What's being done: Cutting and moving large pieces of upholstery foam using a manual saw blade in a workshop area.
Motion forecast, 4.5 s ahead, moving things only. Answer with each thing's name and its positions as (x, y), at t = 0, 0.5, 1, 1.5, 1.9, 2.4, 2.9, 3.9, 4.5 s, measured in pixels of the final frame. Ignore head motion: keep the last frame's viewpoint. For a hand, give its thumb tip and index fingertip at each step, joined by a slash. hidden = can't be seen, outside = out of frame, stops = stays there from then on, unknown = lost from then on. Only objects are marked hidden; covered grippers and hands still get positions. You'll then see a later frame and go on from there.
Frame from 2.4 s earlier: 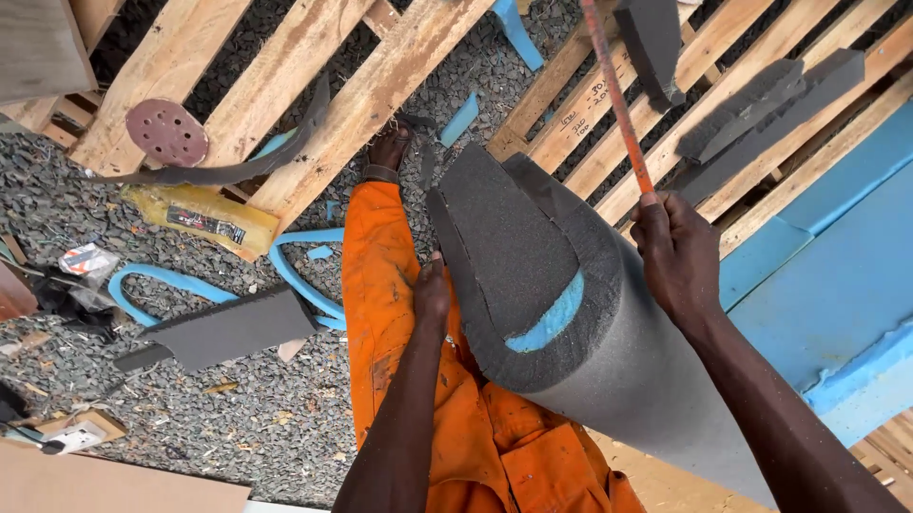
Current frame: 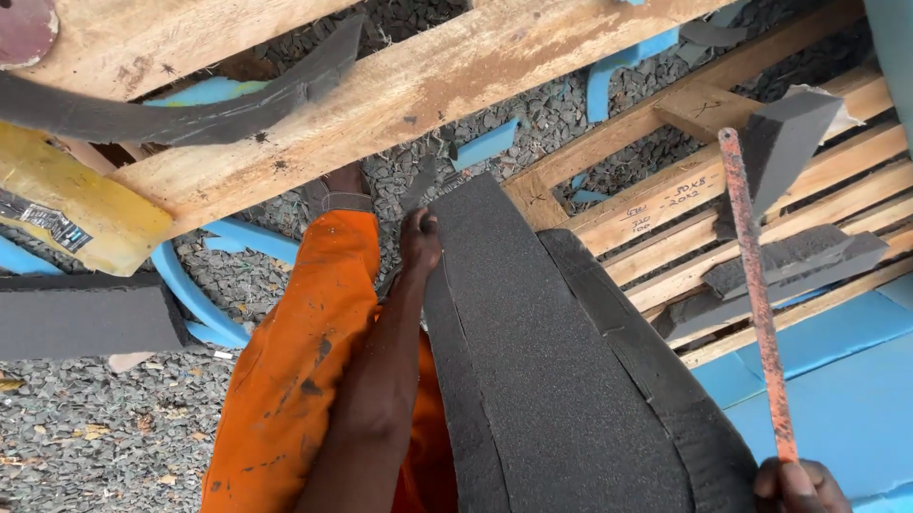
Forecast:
orange hacksaw blade: (758, 292) (728, 276) (801, 315) (871, 448) outside outside outside outside outside
large rounded grey foam piece: (585, 399) (575, 451) (608, 493) outside outside outside outside (619, 512) outside
left hand: (429, 212)/(424, 200) (434, 274)/(409, 279) (525, 508)/(461, 457) outside outside outside outside outside outside
right hand: (789, 476)/(758, 483) (787, 470)/(743, 489) (811, 469)/(750, 473) outside outside outside outside outside outside

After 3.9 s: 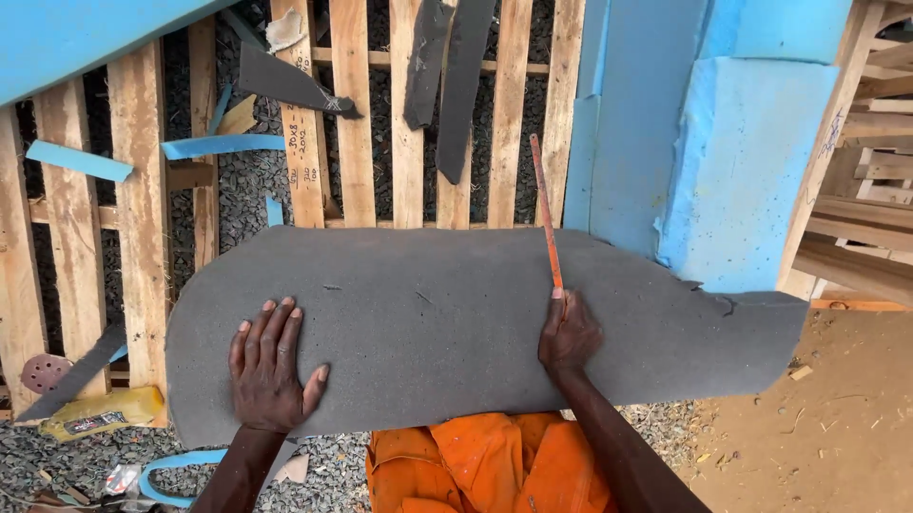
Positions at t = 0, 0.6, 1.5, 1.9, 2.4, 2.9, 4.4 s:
orange hacksaw blade: (546, 217) (555, 243) outside outside outside outside (301, 160)
large rounded grey foam piece: (464, 328) (474, 341) (500, 338) stops
long grey foam strip: (464, 86) (464, 86) (464, 86) (464, 86) (464, 86) (464, 86) (221, 66)
grey foam wedge: (285, 81) (285, 81) (285, 81) (285, 81) (285, 81) (285, 81) (184, 91)
left hand: (330, 368)/(302, 314) (338, 372)/(290, 331) outside outside outside outside (145, 113)/(127, 95)
right hand: (562, 297)/(559, 313) (572, 305)/(568, 314) outside outside outside outside (319, 196)/(333, 187)

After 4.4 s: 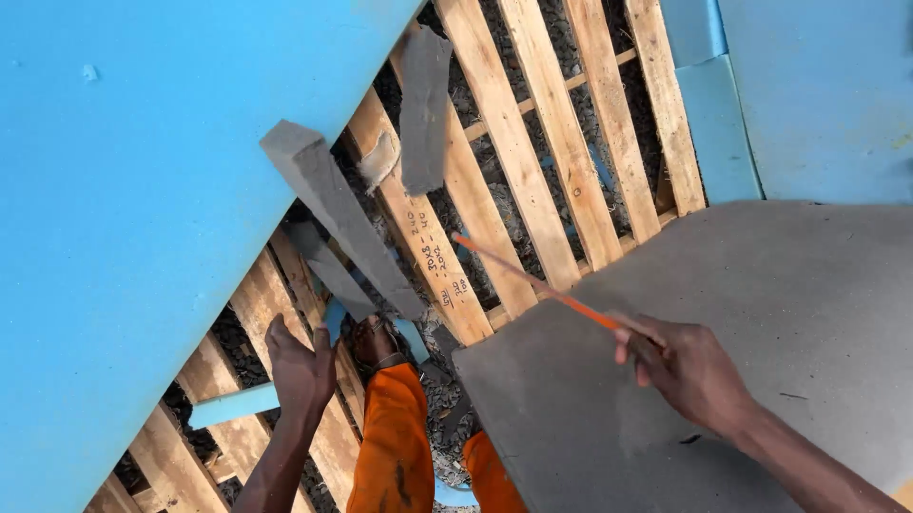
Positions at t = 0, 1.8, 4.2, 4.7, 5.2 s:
orange hacksaw blade: (549, 291) hidden hidden hidden (566, 361)
small yellow box: hidden outside hidden (226, 497) outside
long grey foam strip: (342, 221) (379, 328) (346, 310) stops
left hand: (324, 323)/(281, 310) (333, 331)/(272, 294) unknown
right hand: (625, 329)/(605, 304) (514, 305)/(506, 302) unknown

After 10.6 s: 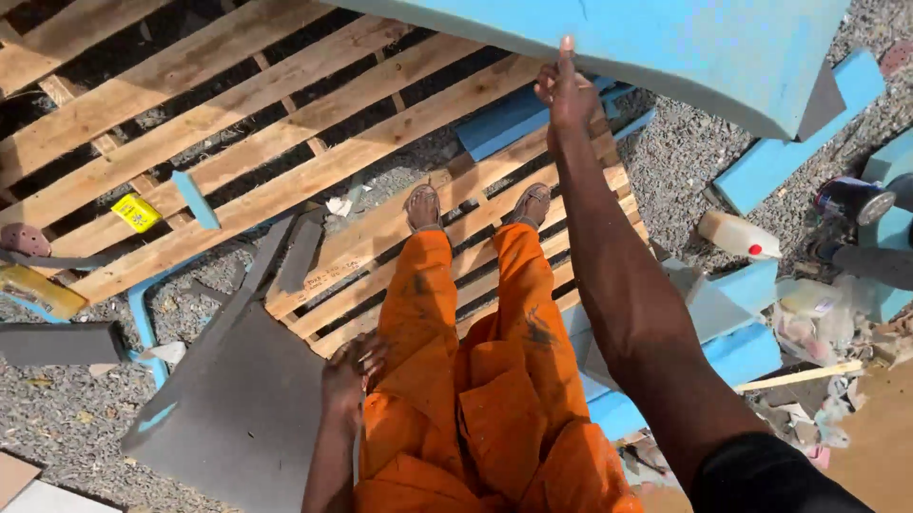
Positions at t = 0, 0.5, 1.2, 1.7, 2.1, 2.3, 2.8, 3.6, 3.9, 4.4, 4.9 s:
orange hacksaw blade: hidden (630, 268) (498, 296) (517, 288) (562, 288) (597, 315) (652, 376) (833, 331) (860, 311) (810, 319) (776, 334)
large blue foam sheet: (671, 43) outside stops
dark grey foam slab: (714, 358) (714, 358) (638, 328) (541, 219) (465, 159) (456, 168) stops
left hand: (357, 341)/(366, 342) (447, 261)/(447, 260) (479, 314)/(486, 338) (502, 317)/(500, 344) (554, 313)/(546, 334) (603, 331)/(589, 333) (663, 363)/(657, 364) (825, 317)/(791, 330) (836, 288)/(808, 288) (776, 301)/(780, 318) (698, 325)/(689, 322)
right hand: (563, 41)/(551, 72) (621, 331)/(611, 311) (611, 379)/(640, 390) (548, 313)/(547, 311) (532, 331)/(532, 327) (596, 363)/(574, 349) (648, 412)/(627, 433) (853, 338)/(848, 380) (902, 332)/(903, 349) (845, 312)/(853, 333) (798, 337)/(806, 346)

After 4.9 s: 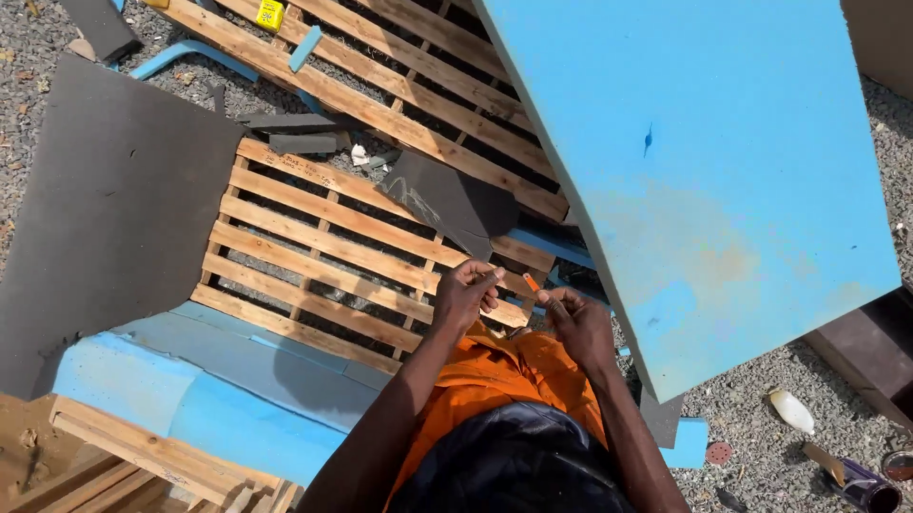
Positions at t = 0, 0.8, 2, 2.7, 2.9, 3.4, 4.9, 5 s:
orange hacksaw blade: (534, 286) (498, 298) (520, 326) (504, 314) (501, 300) (497, 320) (491, 447) (479, 454)
left hand: (502, 271)/(497, 278) (482, 285)/(489, 290) (487, 311)/(484, 282) (511, 310)/(507, 294) (472, 299)/(475, 299) (442, 285)/(467, 281) (441, 449)/(465, 438) (436, 468)/(464, 455)
right hand: (542, 293)/(540, 315) (488, 311)/(494, 307) (466, 290)/(467, 288) (438, 285)/(442, 285) (460, 268)/(464, 276) (440, 307)/(456, 300) (447, 476)/(453, 457) (438, 476)/(446, 464)

